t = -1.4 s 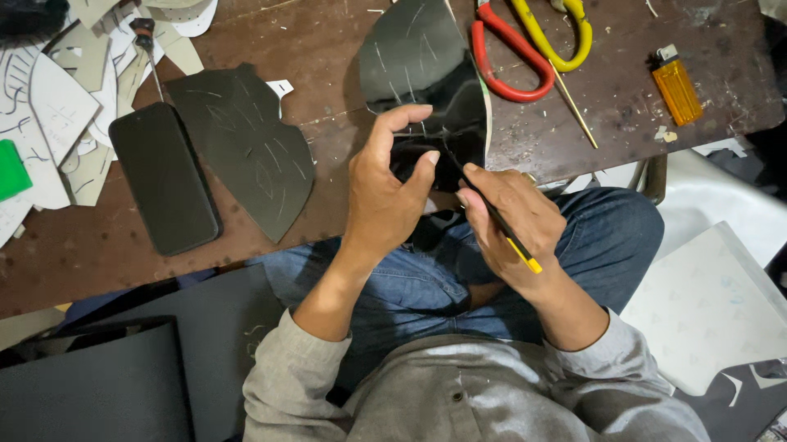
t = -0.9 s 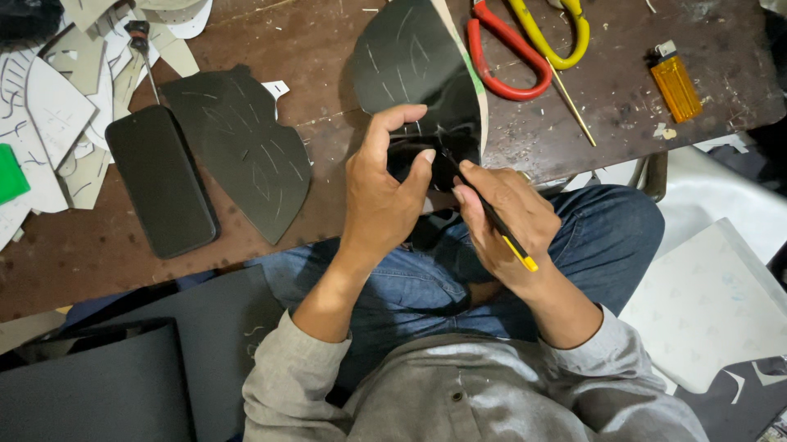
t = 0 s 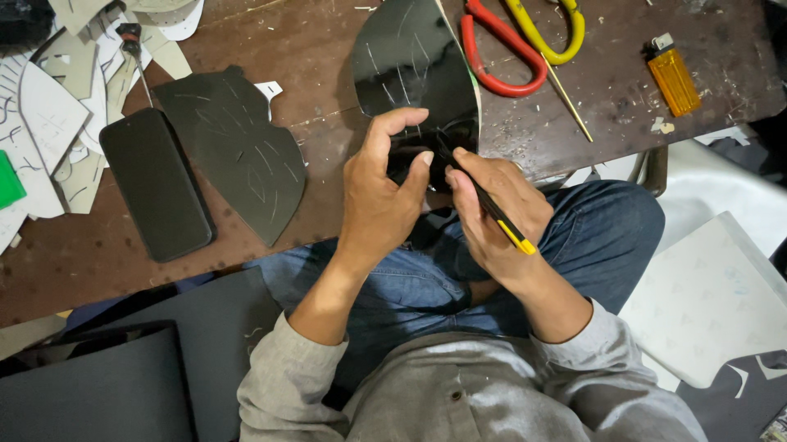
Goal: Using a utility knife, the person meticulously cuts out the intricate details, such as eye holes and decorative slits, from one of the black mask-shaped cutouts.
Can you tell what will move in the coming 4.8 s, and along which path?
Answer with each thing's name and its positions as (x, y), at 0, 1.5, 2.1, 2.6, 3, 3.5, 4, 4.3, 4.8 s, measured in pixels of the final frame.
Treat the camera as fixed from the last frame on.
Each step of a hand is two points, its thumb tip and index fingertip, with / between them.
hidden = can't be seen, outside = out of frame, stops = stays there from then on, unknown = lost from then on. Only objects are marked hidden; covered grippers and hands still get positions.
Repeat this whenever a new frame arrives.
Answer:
glossy black mask-shaped cutout: (418, 83) (417, 81) (413, 80) (415, 81) (416, 85) (411, 93) (420, 95) (423, 106) (424, 105)
black and yellow utility knife: (487, 201) (490, 201) (493, 196) (497, 197) (509, 180) (534, 210) (512, 196) (501, 204) (494, 199)
left hand: (428, 160)/(424, 117) (425, 152)/(422, 117) (423, 151)/(419, 117) (423, 151)/(419, 118) (421, 153)/(419, 118) (421, 158)/(414, 113) (429, 141)/(412, 114) (416, 146)/(408, 96) (413, 145)/(411, 88)
right hand: (454, 169)/(454, 157) (457, 166)/(458, 152) (462, 159)/(460, 148) (462, 160)/(460, 148) (474, 154)/(466, 139) (504, 186)/(498, 166) (493, 184)/(495, 151) (480, 191)/(481, 167) (478, 194)/(475, 161)

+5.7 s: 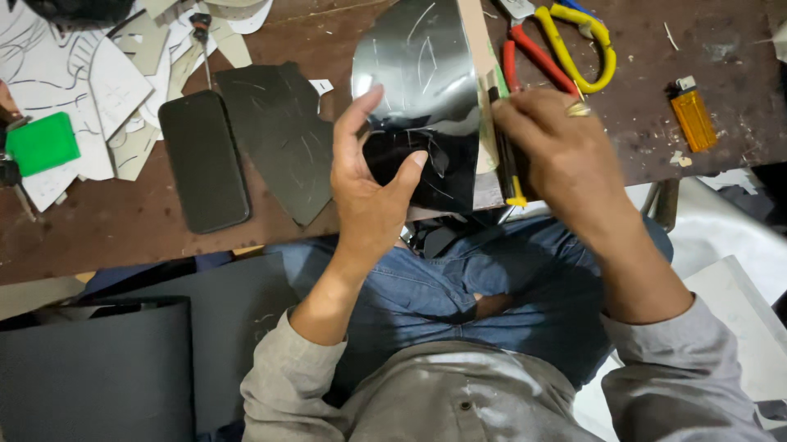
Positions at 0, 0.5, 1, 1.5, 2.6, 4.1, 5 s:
glossy black mask-shaped cutout: (421, 108) (388, 105) (338, 125) (357, 124) (481, 251) (476, 206) (478, 211)
scissors with red and yellow handles: (544, 39) (533, 29) (546, 30) (598, 32) (542, 199) (504, 285) (516, 284)
left hand: (416, 152)/(378, 93) (396, 153)/(373, 147) (372, 163)/(361, 153) (389, 163)/(365, 129) (464, 242)/(463, 189) (463, 185)/(448, 204) (466, 193)/(461, 204)
right hand: (524, 126)/(499, 104) (563, 76)/(558, 36) (582, 78)/(585, 29) (588, 76)/outside (513, 236)/(533, 179) (502, 308)/(473, 273) (498, 293)/(485, 267)

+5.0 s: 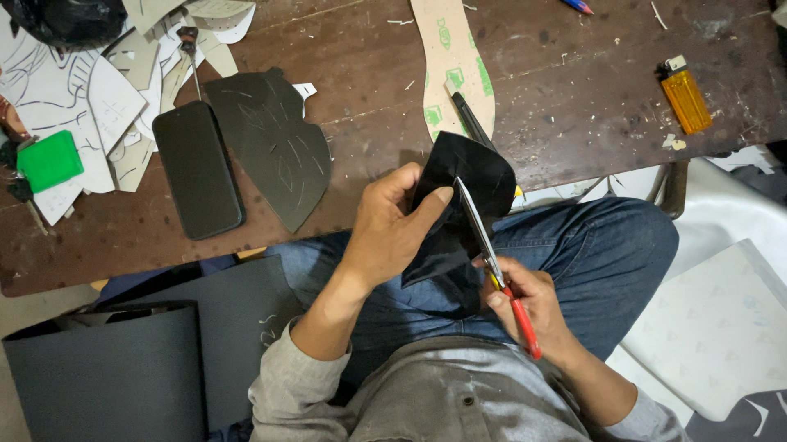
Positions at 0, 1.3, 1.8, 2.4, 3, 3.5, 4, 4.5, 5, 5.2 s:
glossy black mask-shaped cutout: (459, 206) (398, 208) (366, 204) (366, 166) (373, 160) (379, 162) (383, 156) stops
scissors with red and yellow handles: (499, 277) (495, 289) (489, 304) (495, 305) (492, 306) (487, 303) stops
left hand: (446, 189)/(441, 200) (431, 267)/(417, 276) (418, 228)/(390, 199) (410, 207)/(391, 169) (414, 210)/(403, 192) (416, 208)/(414, 196) (417, 200)/(414, 191) (416, 200)/(402, 164) (418, 199)/(415, 176) (422, 201)/(420, 189)
right hand: (485, 288)/(473, 262) (511, 306)/(464, 300) (509, 328)/(456, 310) (513, 322)/(463, 311) (494, 331)/(462, 306) (488, 327)/(461, 304) (497, 321)/(458, 304) (504, 320)/(455, 309) (491, 324)/(459, 302) (485, 323)/(460, 297)

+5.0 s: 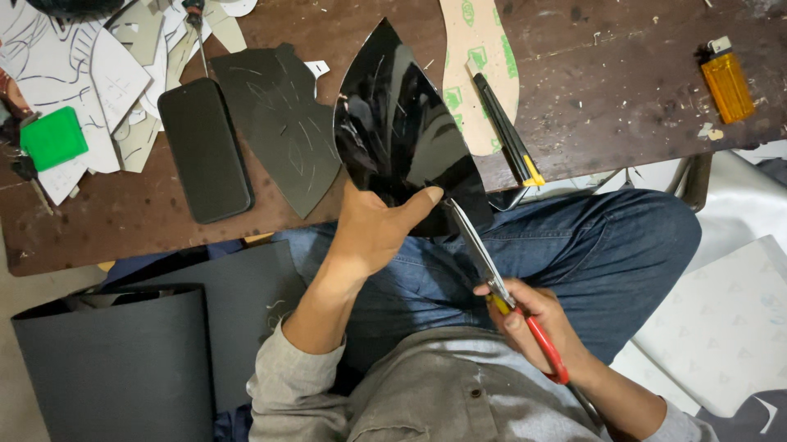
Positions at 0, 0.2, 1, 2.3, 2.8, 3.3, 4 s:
glossy black mask-shaped cutout: (400, 135) (404, 138) (413, 138) (459, 149) (465, 144) (473, 145) (473, 141)
left hand: (437, 186)/(433, 162) (441, 188)/(438, 175) (445, 188)/(446, 178) (454, 203)/(438, 134) (458, 203)/(449, 163) (456, 209)/(459, 141) (445, 179)/(441, 171)
right hand: (509, 319)/(475, 295) (502, 317)/(474, 288) (494, 312)/(477, 288) (520, 305)/(473, 280) (523, 306)/(479, 288) (518, 311)/(479, 292) (515, 307)/(474, 292)

